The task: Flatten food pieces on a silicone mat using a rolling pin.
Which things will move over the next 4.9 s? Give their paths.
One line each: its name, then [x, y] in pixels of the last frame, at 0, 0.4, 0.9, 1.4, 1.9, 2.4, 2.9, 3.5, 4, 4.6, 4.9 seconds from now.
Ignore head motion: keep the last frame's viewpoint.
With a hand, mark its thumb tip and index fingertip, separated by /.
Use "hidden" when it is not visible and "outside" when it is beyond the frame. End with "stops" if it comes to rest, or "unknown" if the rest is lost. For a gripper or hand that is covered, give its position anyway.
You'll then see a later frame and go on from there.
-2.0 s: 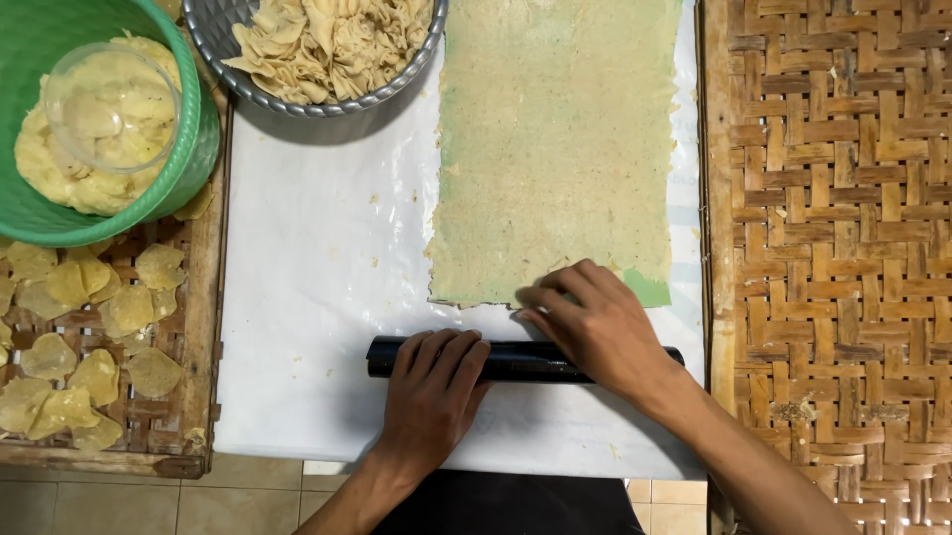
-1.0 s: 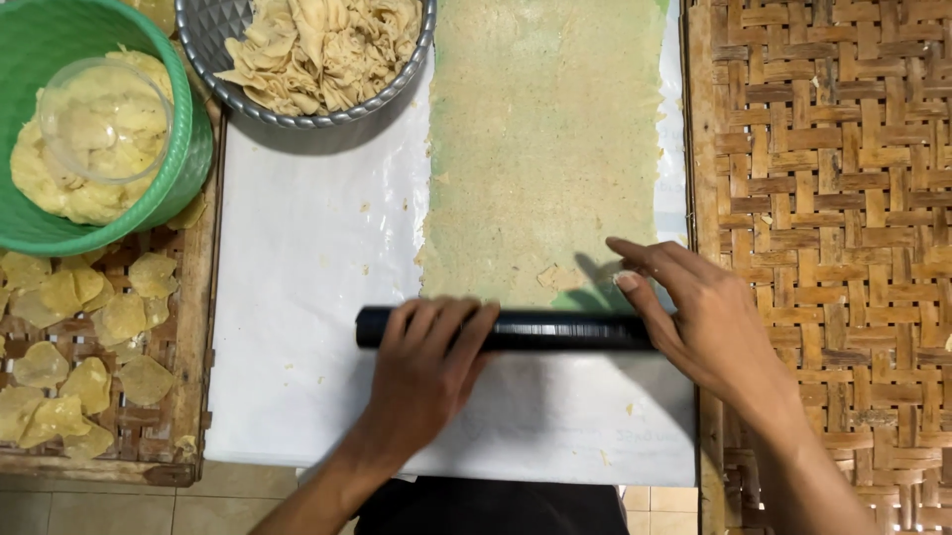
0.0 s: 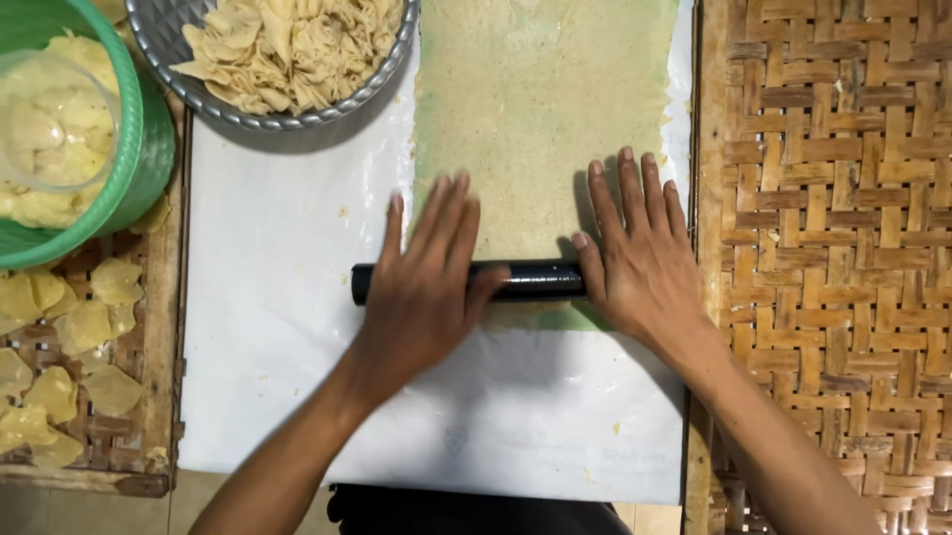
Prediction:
black rolling pin: [509, 279] [511, 311] [524, 354] [518, 392] [451, 410] [449, 410] [448, 412] [451, 410] [448, 410] [445, 406] [448, 400]
small dough scrap: hidden hidden hidden hidden [512, 321] [492, 321] [449, 330] hidden hidden [592, 300] [589, 288]
left hand: [517, 274]/[478, 198] [506, 307]/[470, 236] [493, 384]/[483, 339] [478, 408]/[476, 397] [413, 422]/[406, 390] [408, 420]/[407, 389] [412, 421]/[405, 388] [406, 418]/[408, 388] [412, 423]/[402, 387] [404, 416]/[402, 383] [404, 414]/[402, 379]
right hand: [575, 237]/[593, 168] [582, 301]/[598, 231] [604, 390]/[619, 330] [563, 364]/[574, 338] [545, 326]/[536, 328] [508, 324]/[491, 326] [463, 331]/[455, 331] [439, 351]/[431, 313] [443, 351]/[434, 353] [591, 309]/[598, 296] [601, 305]/[590, 278]

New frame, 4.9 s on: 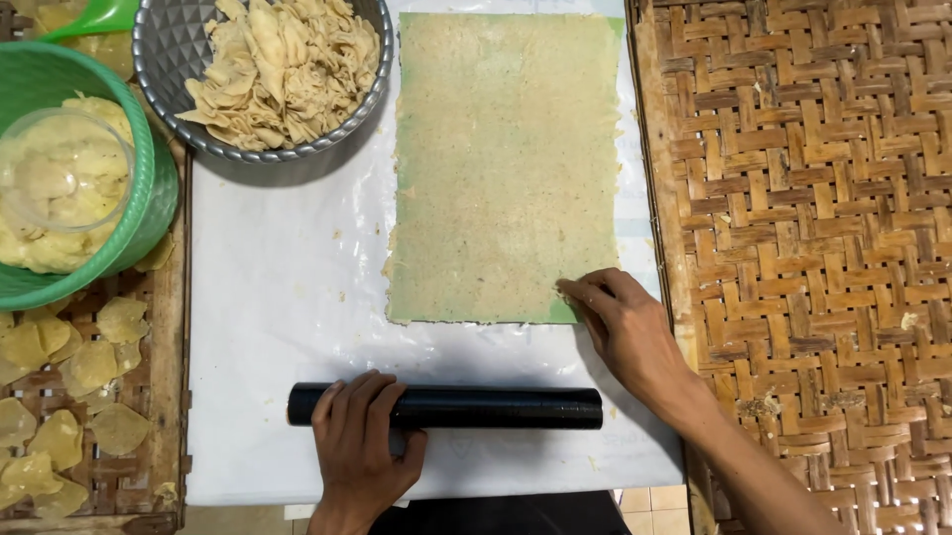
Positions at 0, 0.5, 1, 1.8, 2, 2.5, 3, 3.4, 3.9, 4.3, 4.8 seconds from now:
black rolling pin: [446, 406] [451, 403] [448, 400] [465, 269] [472, 261] [457, 305] [457, 240] [455, 238] [451, 231] [460, 229] [461, 232]
green silicone mat covered with dough: [507, 163] [507, 163] [507, 165] [480, 142] stops
left hand: [406, 424]/[401, 388] [409, 419]/[411, 374] [412, 410]/[404, 375] [426, 291]/[430, 245] [445, 285]/[444, 229] [466, 338]/[434, 273] [476, 207]/[430, 151] [478, 211]/[433, 156] [474, 201]/[435, 147] stops
right hand: [576, 303]/[564, 280] [594, 330]/[574, 284] [610, 319]/[617, 287] [576, 228]/[589, 189] [535, 227]/[543, 178] [528, 307]/[547, 228] [510, 167]/[545, 167] [310, 49]/[310, 24] [303, 44]/[285, 13] [335, 56]/[310, 32] [326, 15]/outside

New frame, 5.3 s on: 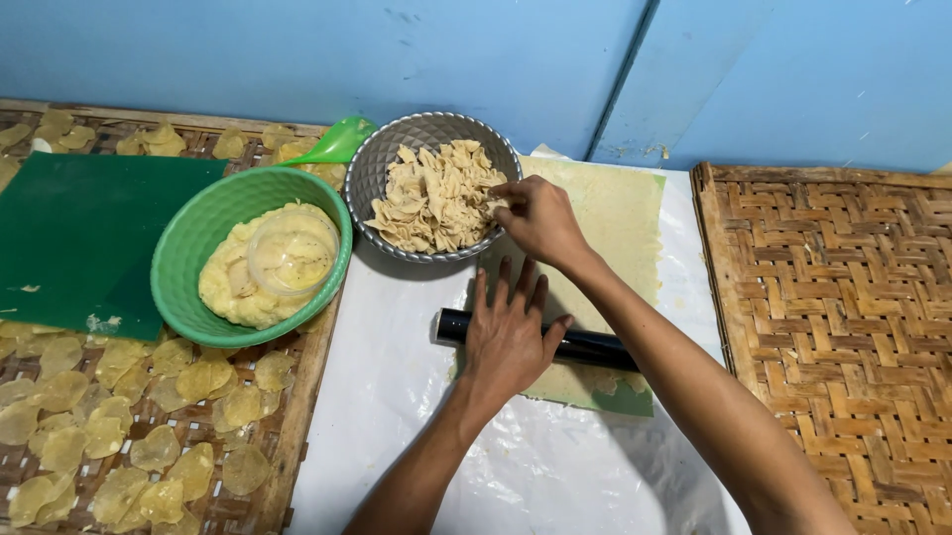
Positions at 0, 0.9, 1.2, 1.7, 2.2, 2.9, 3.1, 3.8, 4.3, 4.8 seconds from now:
black rolling pin: [556, 342] [562, 329] [561, 324] [562, 325] [572, 341] [579, 385] [575, 398] [571, 383] [578, 390] [581, 410]
pinch of pale dough: [495, 207] [697, 340] [616, 393] [612, 391] [610, 388] hidden hidden [620, 416] [620, 416] hidden
left hand: [572, 319]/[543, 283] [570, 352]/[548, 313] [570, 344]/[546, 311] [569, 345]/[548, 312] [579, 367]/[558, 327] [579, 408]/[578, 368] [586, 418]/[590, 377] [598, 371]/[577, 318] [604, 401]/[576, 339] [593, 380]/[569, 330]
right hand: [498, 216]/[491, 198] [691, 352]/[686, 326] [611, 406]/[620, 388] [624, 404]/[612, 391] [629, 435]/[615, 394] [639, 359]/[651, 319] [635, 388]/[651, 335] [626, 341]/[644, 301] [638, 368]/[664, 319] [632, 361]/[659, 313]

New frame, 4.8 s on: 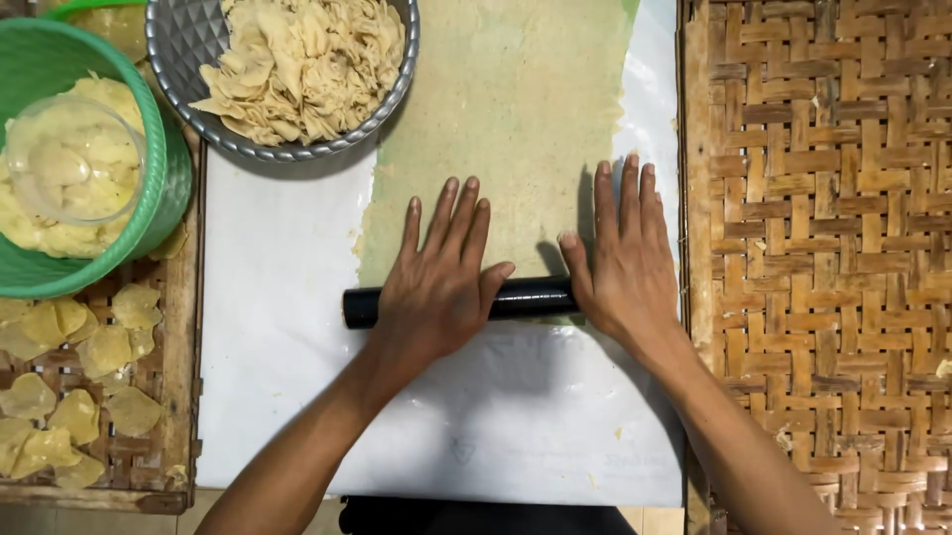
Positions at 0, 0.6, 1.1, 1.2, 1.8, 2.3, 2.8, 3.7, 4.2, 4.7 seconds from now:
black rolling pin: [500, 299] [504, 355] [500, 394] [498, 394] [508, 389] [510, 386] [511, 386] [519, 393] [505, 361] [506, 283]
thin dough flake: hidden hidden [574, 397] [574, 397] [569, 394] [557, 329] [530, 306] [530, 304] [530, 304] hidden
thin dough flake: hidden hidden [539, 403] [539, 403] [539, 403] [539, 403] [539, 403] [583, 295] [592, 295] hidden
left hand: [512, 264]/[487, 200] [512, 375]/[493, 312] [478, 403]/[474, 405] [478, 400]/[477, 406] [482, 399]/[481, 402] [486, 396]/[483, 401] [489, 398]/[483, 403] [492, 403]/[486, 408] [487, 370]/[489, 348] [495, 306]/[498, 260]
right hand: [565, 234]/[608, 165] [578, 360]/[613, 293] [596, 400]/[594, 354] [586, 399]/[579, 353] [581, 403]/[572, 367] [566, 338]/[558, 302] [539, 309]/[532, 282] [588, 287]/[595, 273] [613, 295]/[591, 265] [584, 238]/[583, 204]

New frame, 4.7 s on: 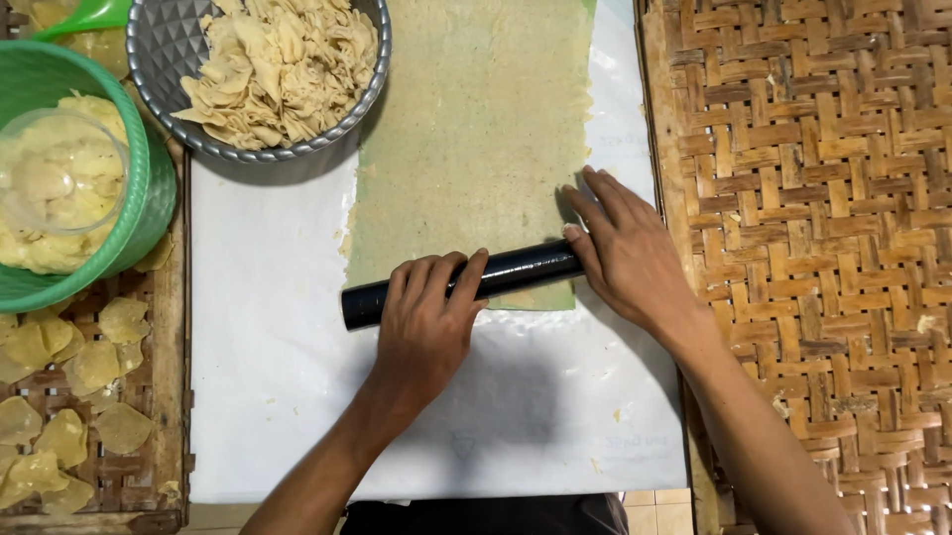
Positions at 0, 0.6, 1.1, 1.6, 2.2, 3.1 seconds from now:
black rolling pin: [494, 275] [484, 276] [487, 281] [490, 316] [505, 380] [517, 389]
left hand: [485, 298]/[485, 253] [499, 288]/[469, 216] [495, 254]/[461, 198] [499, 333]/[462, 269] [486, 408]/[467, 366] [493, 381]/[476, 366]
right hand: [566, 227]/[563, 195] [560, 214]/[573, 160] [541, 193]/[577, 133] [558, 290]/[582, 220] [644, 392]/[648, 335] [611, 313]/[599, 290]

